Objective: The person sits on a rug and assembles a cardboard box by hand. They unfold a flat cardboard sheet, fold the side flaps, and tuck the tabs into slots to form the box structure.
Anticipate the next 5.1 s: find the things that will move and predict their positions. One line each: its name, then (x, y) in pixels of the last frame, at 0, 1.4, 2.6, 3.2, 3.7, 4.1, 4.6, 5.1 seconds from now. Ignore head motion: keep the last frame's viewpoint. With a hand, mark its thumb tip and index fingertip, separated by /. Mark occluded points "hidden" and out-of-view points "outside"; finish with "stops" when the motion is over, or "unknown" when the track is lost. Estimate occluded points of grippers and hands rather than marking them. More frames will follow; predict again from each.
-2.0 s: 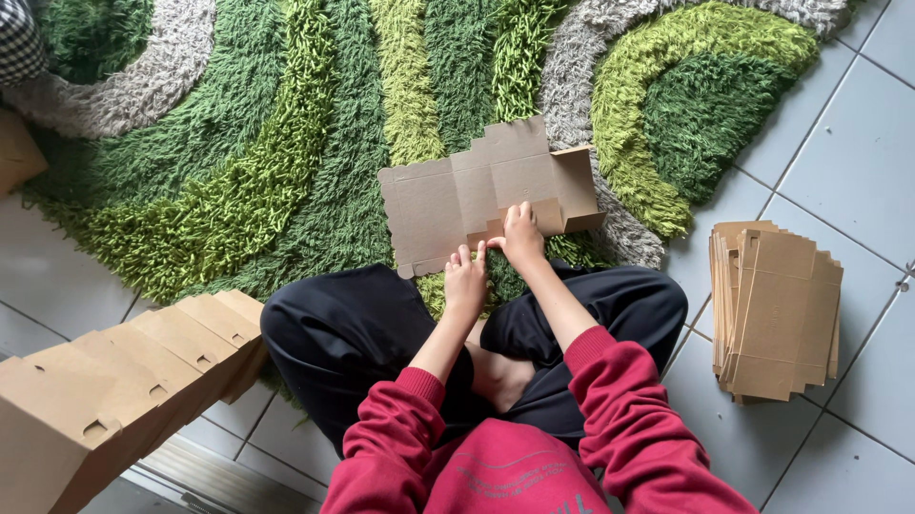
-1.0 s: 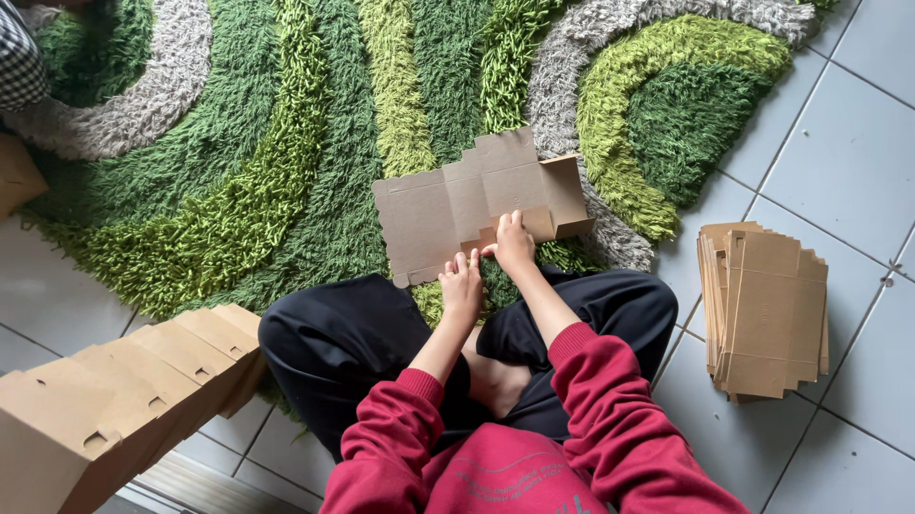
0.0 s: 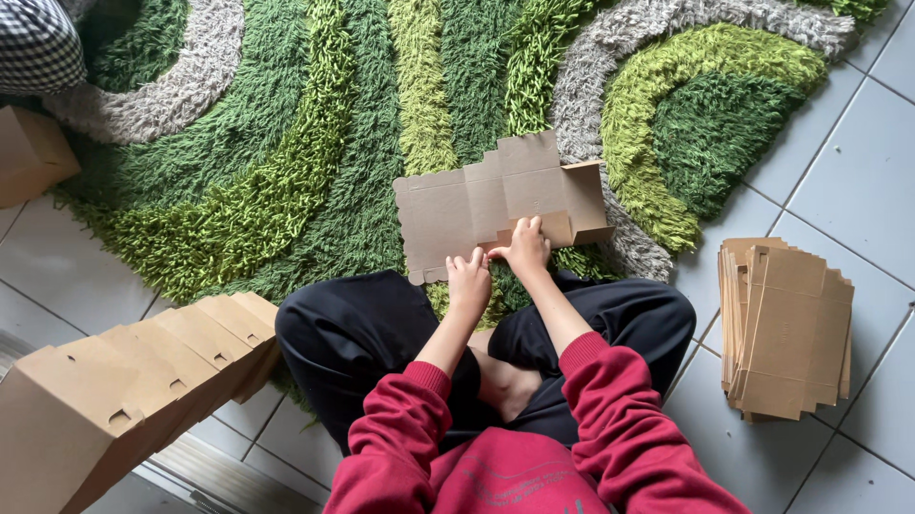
brown cardboard box blank: (499, 208) (497, 210) (499, 208) (445, 181) (449, 195) stops
left hand: (484, 267)/(483, 256) (481, 273)/(482, 256) (428, 260)/(401, 250) (448, 248)/(444, 249) (504, 282)/(504, 295) (489, 299)/(495, 283) (470, 304)/(473, 265) (486, 304)/(497, 265)
right hand: (493, 255)/(520, 230) (517, 293)/(502, 254) (512, 286)/(501, 283) (532, 271)/(526, 259) (508, 259)/(514, 252) (521, 260)/(532, 245) (518, 270)/(515, 251) (508, 283)/(504, 252)

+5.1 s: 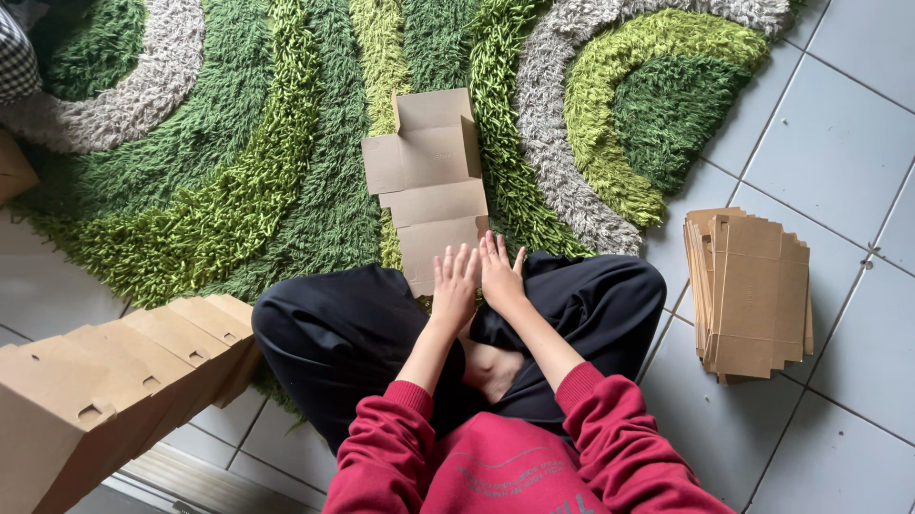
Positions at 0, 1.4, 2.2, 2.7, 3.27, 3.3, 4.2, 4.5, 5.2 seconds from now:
left hand: (468, 291)/(476, 252) (478, 276)/(487, 247) (476, 275)/(486, 248) (472, 286)/(486, 249) (471, 284)/(486, 249) (471, 284)/(486, 249) (388, 256)/(379, 246) (429, 267)/(411, 252) (458, 295)/(478, 258)
right hand: (488, 270)/(482, 240) (505, 281)/(487, 267) (487, 245)/(483, 217) (499, 259)/(488, 237) (496, 274)/(493, 257) (496, 275)/(493, 258) (519, 271)/(513, 258) (497, 277)/(504, 263) (505, 287)/(501, 248)

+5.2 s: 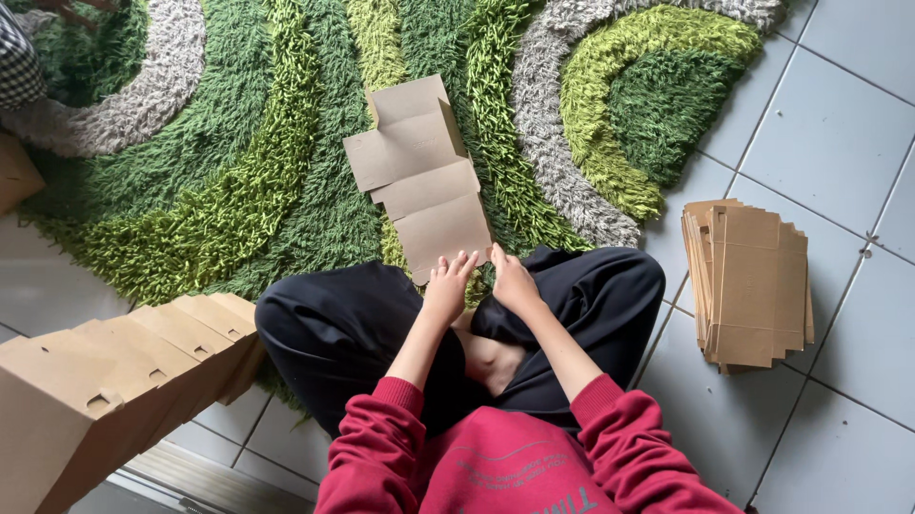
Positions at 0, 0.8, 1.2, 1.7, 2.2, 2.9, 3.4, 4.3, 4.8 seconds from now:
brown cardboard box blank: (420, 177) (420, 175) (422, 176) (424, 178) (427, 178) (443, 178) (429, 210) stops
left hand: (456, 290)/(475, 253) (473, 277)/(487, 256) (477, 284)/(487, 259) (408, 267)/(393, 246) (436, 258)/(425, 254) (430, 239)/(423, 249) (466, 280)/(466, 271) (455, 281)/(457, 241) (454, 268)/(475, 228)
right hand: (502, 281)/(498, 243) (503, 269)/(490, 246) (504, 276)/(492, 262) (498, 278)/(484, 282) (491, 267)/(487, 257) (507, 239)/(523, 221) (526, 190)/(537, 182) (494, 243)/(491, 238) (493, 224)/(506, 218)

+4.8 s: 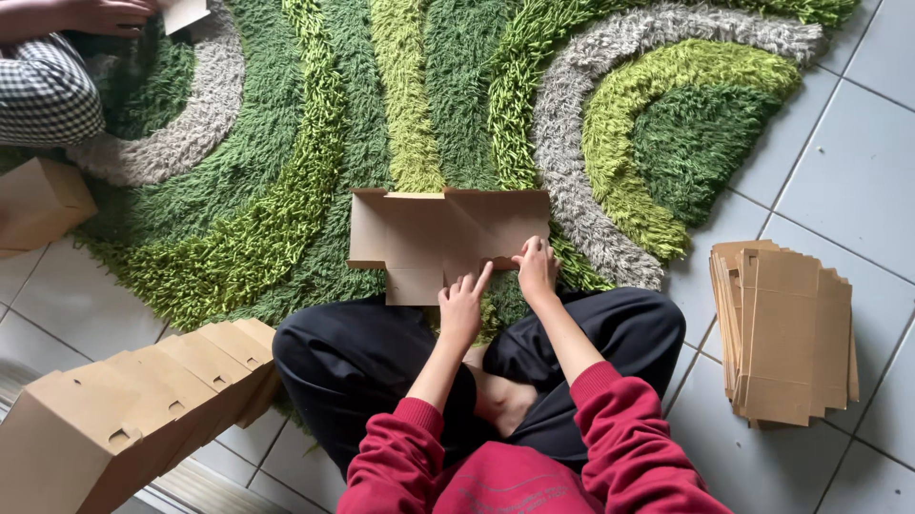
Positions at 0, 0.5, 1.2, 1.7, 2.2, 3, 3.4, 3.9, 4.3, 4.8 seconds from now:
left hand: (470, 302)/(491, 264) (485, 291)/(498, 265) (485, 288)/(497, 261) (485, 288)/(497, 260) (481, 288)/(495, 258) (443, 300)/(463, 276) (448, 306)/(452, 278) (507, 304)/(524, 277) (532, 296)/(545, 277) (526, 283)/(537, 266)
right hand: (511, 257)/(525, 252) (511, 284)/(499, 260) (528, 297)/(505, 262) (539, 296)/(522, 261) (547, 301)/(537, 260) (549, 281)/(550, 250) (547, 290)/(522, 260) (536, 277)/(528, 255) (552, 231)/(533, 190) (561, 235)/(560, 219)

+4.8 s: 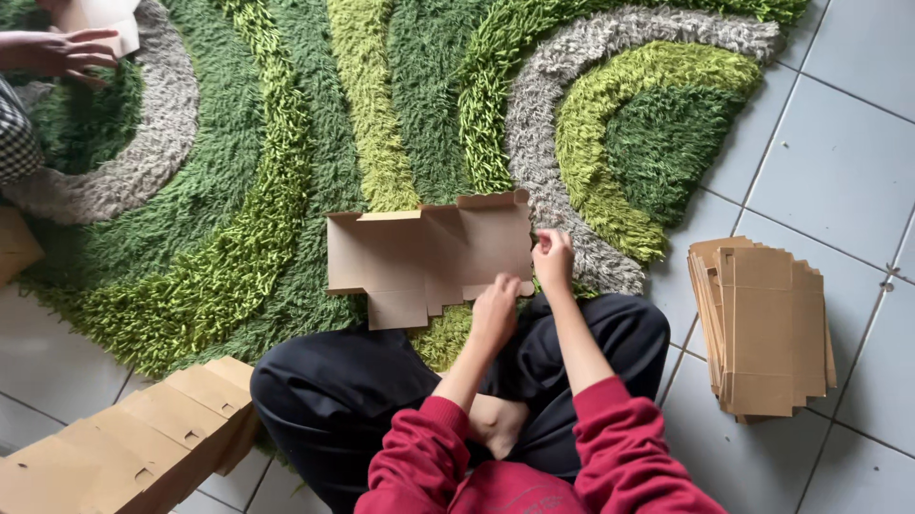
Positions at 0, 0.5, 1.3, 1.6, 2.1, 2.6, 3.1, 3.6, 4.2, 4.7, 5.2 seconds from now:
left hand: (509, 301)/(519, 283) (492, 285)/(507, 243) (503, 277)/(512, 240) (490, 285)/(494, 244) (506, 305)/(501, 275) (511, 313)/(513, 291) (517, 303)/(517, 287) (501, 315)/(515, 285) (489, 319)/(513, 282) (480, 335)/(492, 300) (443, 337)/(447, 313)
right hand: (540, 248)/(538, 232) (520, 268)/(532, 249) (505, 269)/(501, 244) (507, 277)/(502, 247) (505, 267)/(506, 247) (507, 268)/(504, 238) (506, 237)/(503, 213) (510, 222)/(504, 199) (525, 285)/(509, 255) (526, 299)/(511, 265) (538, 291)/(519, 266)

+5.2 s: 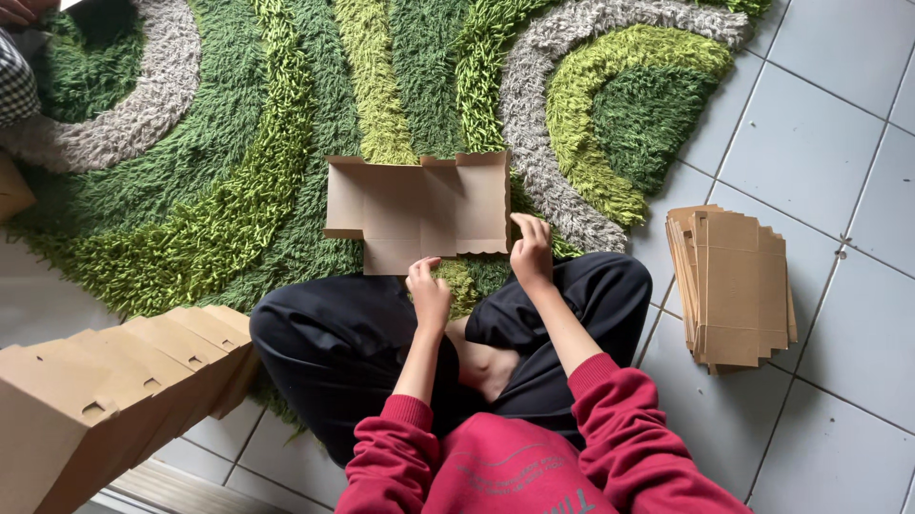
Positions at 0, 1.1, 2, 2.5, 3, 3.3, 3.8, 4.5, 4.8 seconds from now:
brown cardboard box blank: (417, 210) (445, 207) stops
left hand: (437, 286)/(440, 263) (444, 290)/(437, 255) (439, 288)/(438, 266) (435, 289)/(433, 245) (438, 268)/(451, 233) (449, 259)/(449, 239) stops
right hand: (528, 241)/(511, 215) (521, 246)/(524, 218) (468, 268)/(454, 263) (469, 266)/(453, 251) (482, 257)/(453, 225) (482, 263)/(454, 230) (484, 265)/(460, 233) (489, 253)/(471, 217) (485, 258)/(470, 228)

